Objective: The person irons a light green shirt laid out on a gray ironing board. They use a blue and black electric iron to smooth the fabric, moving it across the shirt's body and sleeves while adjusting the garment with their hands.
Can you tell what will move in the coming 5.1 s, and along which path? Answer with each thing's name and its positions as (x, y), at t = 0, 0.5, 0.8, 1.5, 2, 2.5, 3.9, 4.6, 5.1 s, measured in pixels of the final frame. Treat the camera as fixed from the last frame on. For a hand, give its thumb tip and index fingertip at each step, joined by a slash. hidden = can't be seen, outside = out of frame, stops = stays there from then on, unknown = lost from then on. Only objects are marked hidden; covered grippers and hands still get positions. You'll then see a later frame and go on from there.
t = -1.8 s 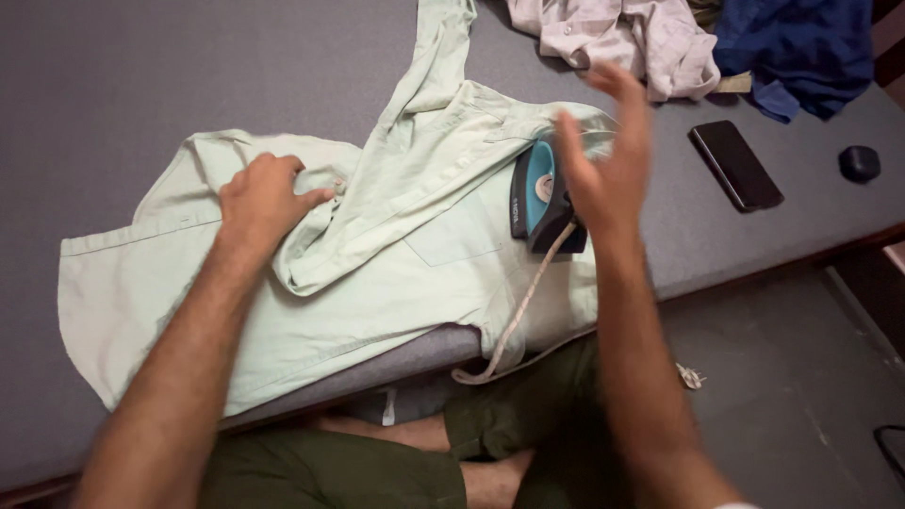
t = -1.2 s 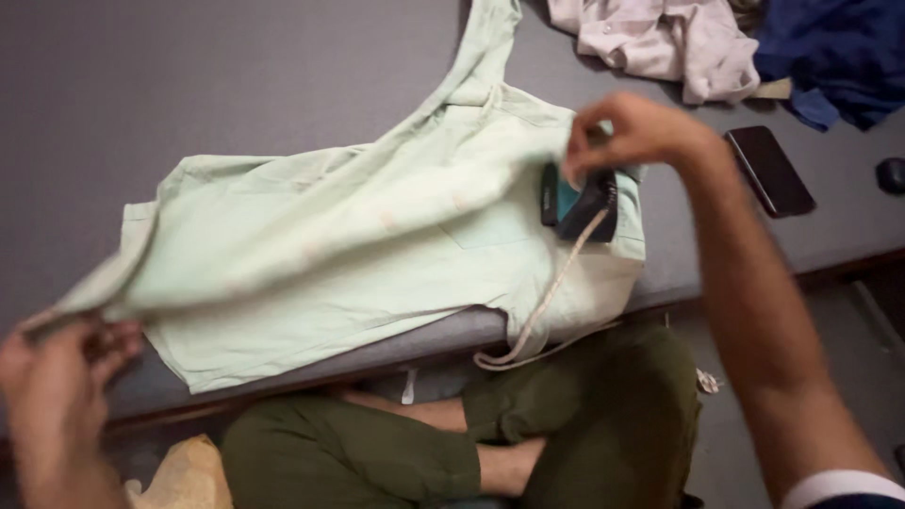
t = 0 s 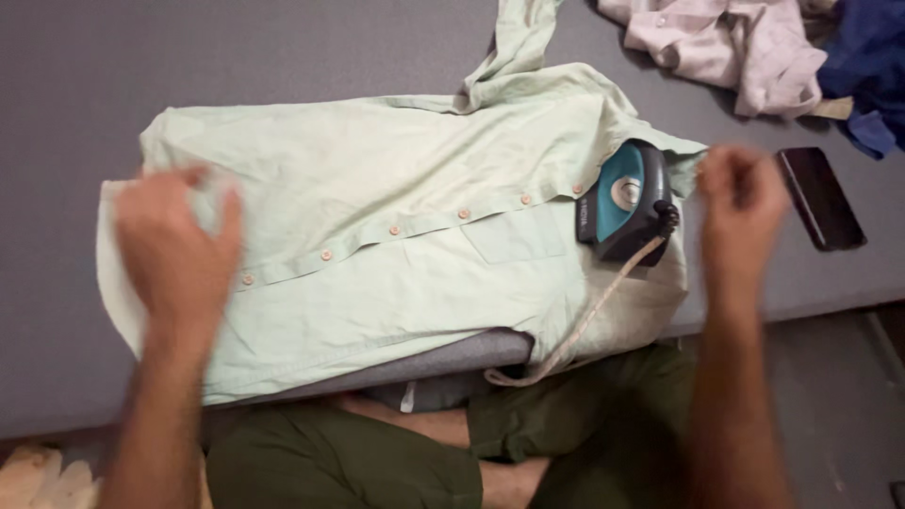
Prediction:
light green button-up shirt: (396, 219) (396, 219) (396, 219) (382, 224) (384, 237) (384, 240) (383, 238) (378, 235) (372, 246)
blue and black electric iron: (625, 202) (605, 256) (448, 292) (451, 310) (451, 310) (437, 324) (509, 235) (509, 235) (501, 235)
left hand: (229, 196)/(205, 184) (295, 255)/(259, 210) (270, 252)/(233, 211) (184, 282)/(182, 259) (140, 316)/(138, 320) (321, 296)/(317, 269) (106, 124)/(86, 126) (51, 157)/(69, 201) (77, 350)/(23, 367)
right hand: (702, 152)/(713, 145) (631, 300)/(680, 247) (492, 330)/(496, 262) (635, 185)/(631, 176) (712, 263)/(678, 247) (461, 340)/(457, 264) (606, 140)/(620, 137) (500, 217)/(523, 175) (466, 218)/(504, 193)

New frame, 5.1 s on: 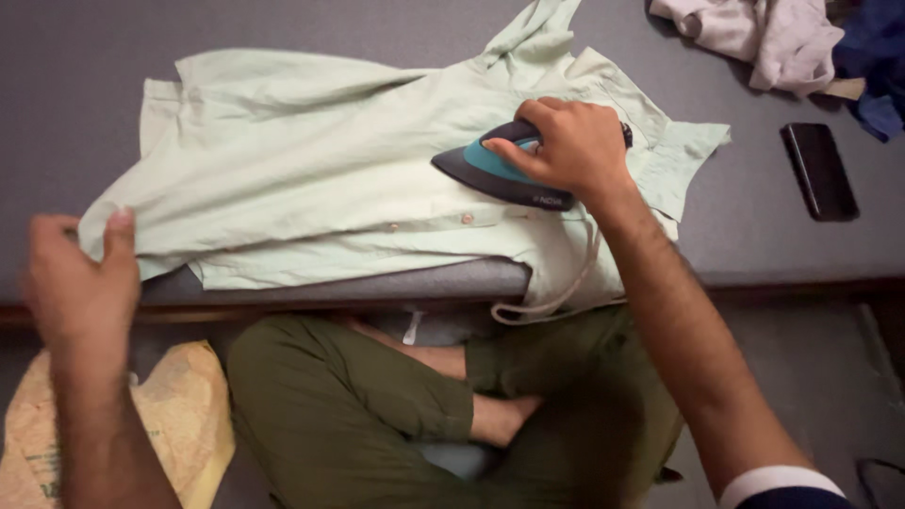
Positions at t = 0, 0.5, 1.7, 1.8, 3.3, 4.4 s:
light green button-up shirt: (396, 177) (404, 164) (407, 169) (402, 171) (411, 166) (417, 162)
blue and black electric iron: (520, 167) (514, 158) (525, 142) (525, 142) (526, 132) (405, 124)
left hand: (130, 221)/(82, 231) (221, 92)/(186, 55) (204, 47)/(174, 59) (207, 48)/(176, 61) (199, 53)/(175, 65) (196, 80)/(178, 55)
right hand: (491, 143)/(528, 126) (487, 134)/(526, 120) (620, 33)/(634, 38) (604, 49)/(618, 53) (527, 87)/(557, 80) (364, 90)/(419, 86)

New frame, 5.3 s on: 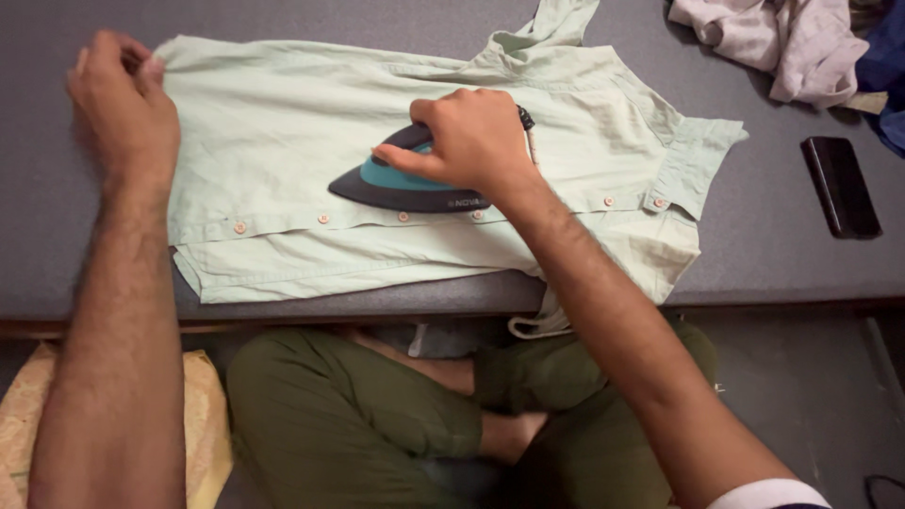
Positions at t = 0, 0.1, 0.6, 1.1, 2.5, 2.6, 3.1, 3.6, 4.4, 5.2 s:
blue and black electric iron: (421, 171) (420, 171) (388, 172) (302, 164) (292, 152) (289, 149) (287, 146) (299, 126) (307, 131) (355, 163)
left hand: (160, 71)/(147, 69) (152, 62)/(135, 58) (143, 58)/(123, 64) (110, 201)/(94, 225) (167, 46)/(157, 63) (186, 39)/(172, 57) (175, 26)/(169, 29) (173, 29)/(167, 31) stops
right hand: (380, 153)/(439, 140) (375, 151)/(434, 139) (337, 154)/(398, 135) (238, 150)/(305, 127) (225, 135)/(291, 109) (227, 136)/(294, 113) (224, 129)/(290, 102) (229, 103)/(296, 83) (235, 111)/(306, 89) (302, 147)/(364, 128)

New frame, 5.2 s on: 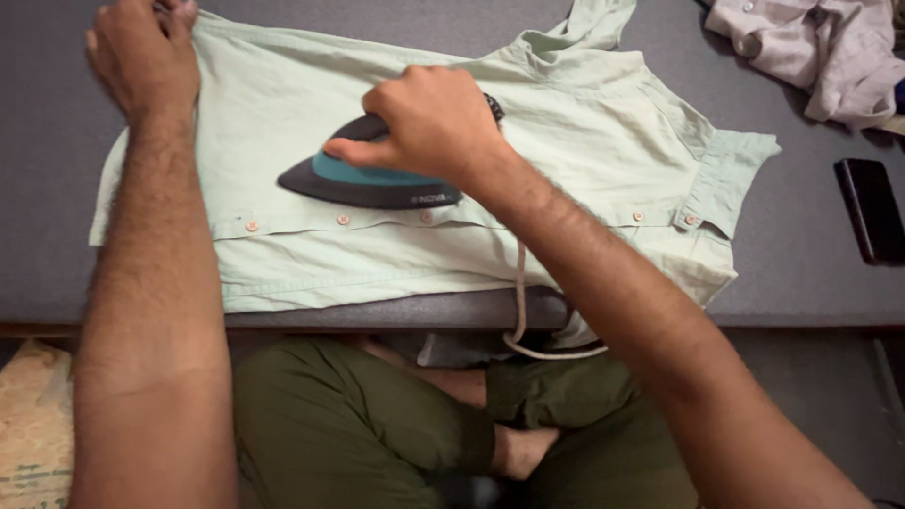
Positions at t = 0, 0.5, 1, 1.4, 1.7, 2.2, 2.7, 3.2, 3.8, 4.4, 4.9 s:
light green button-up shirt: (445, 177) (421, 177) (427, 178) (434, 181) (431, 187) (428, 184) (426, 181) (422, 182) (438, 176) stops
blue and black electric iron: (379, 165) (515, 174) (595, 178) (596, 175) (595, 178) (592, 128) (605, 168) (591, 128) (585, 165) (551, 134) (507, 175)
left hand: (186, 14)/(176, 16) (172, 19)/(163, 20) outside (495, 70)/(475, 53) (491, 51)/(471, 49) (490, 48)/(473, 43) (487, 45)/(469, 40) (487, 45)/(466, 42) (420, 124)/(405, 89) (242, 173)/(204, 121) (241, 177)/(201, 123)
right hand: (331, 150)/(396, 132) (484, 159)/(541, 141) (571, 150)/(623, 145) (573, 146)/(625, 146) (569, 152)/(625, 148) (566, 102)/(623, 95) (577, 156)/(632, 145) (562, 103)/(619, 93) (559, 152)/(611, 136) (518, 115)/(575, 99) (470, 171)/(524, 140)

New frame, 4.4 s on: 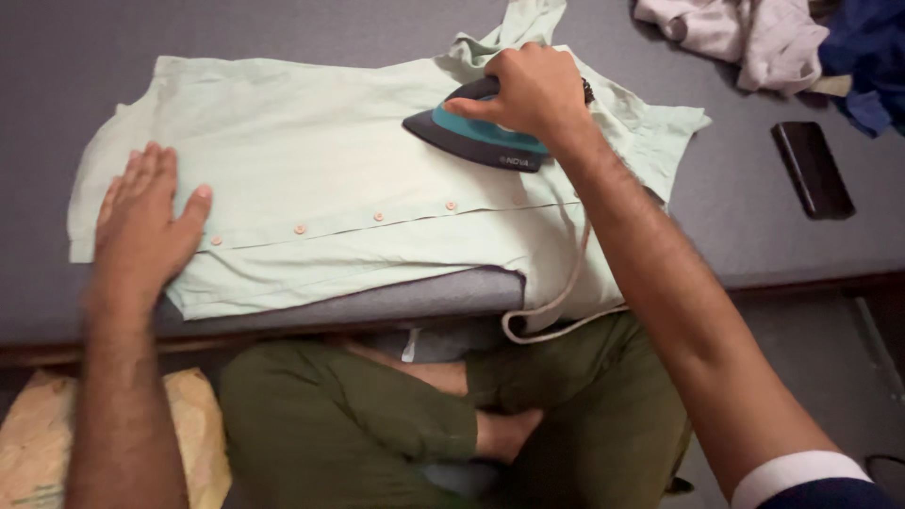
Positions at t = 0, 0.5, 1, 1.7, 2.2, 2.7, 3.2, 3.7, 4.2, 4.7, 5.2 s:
blue and black electric iron: (484, 127) (443, 168) (398, 128) (322, 147) (287, 162) (242, 165) (204, 201) (190, 148) (188, 194) (216, 152) (230, 193)
left hand: (204, 192)/(167, 150) (204, 196)/(163, 152) (203, 196)/(163, 154) (199, 195)/(159, 152) (113, 211)/(92, 165) (79, 211)/(62, 185) (71, 223)/(53, 193) (67, 222)/(54, 193) (72, 220)/(69, 192) (74, 224)/(84, 192) (78, 225)/(96, 197)
right hand: (449, 113)/(503, 93) (406, 167)/(457, 135) (356, 113)/(412, 91) (275, 136)/(336, 104) (241, 167)/(291, 119) (203, 163)/(239, 118) (173, 210)/(183, 155) (128, 126)/(161, 91) (153, 204)/(167, 149) (171, 136)/(197, 100) (199, 193)/(212, 145)

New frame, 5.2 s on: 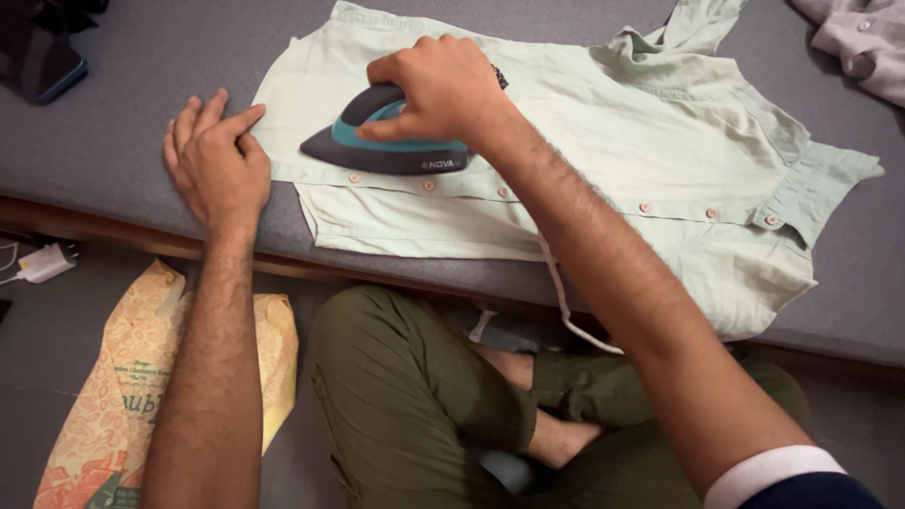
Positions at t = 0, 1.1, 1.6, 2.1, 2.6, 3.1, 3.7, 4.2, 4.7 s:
blue and black electric iron: (387, 137) (441, 128) (441, 102) (462, 141) (495, 106) (522, 149) (559, 134) (575, 135) (603, 142)
left hand: (243, 138)/(262, 117) (239, 139)/(259, 116) (345, 80)/(348, 51) (368, 87)/(354, 52) stops
right hand: (365, 130)/(384, 88) (415, 113)/(445, 78) (419, 79)/(449, 47) (439, 135)/(468, 101) (475, 92)/(500, 55) (503, 143)/(530, 111) (538, 126)/(568, 97) (557, 128)/(591, 93) (584, 137)/(611, 108)

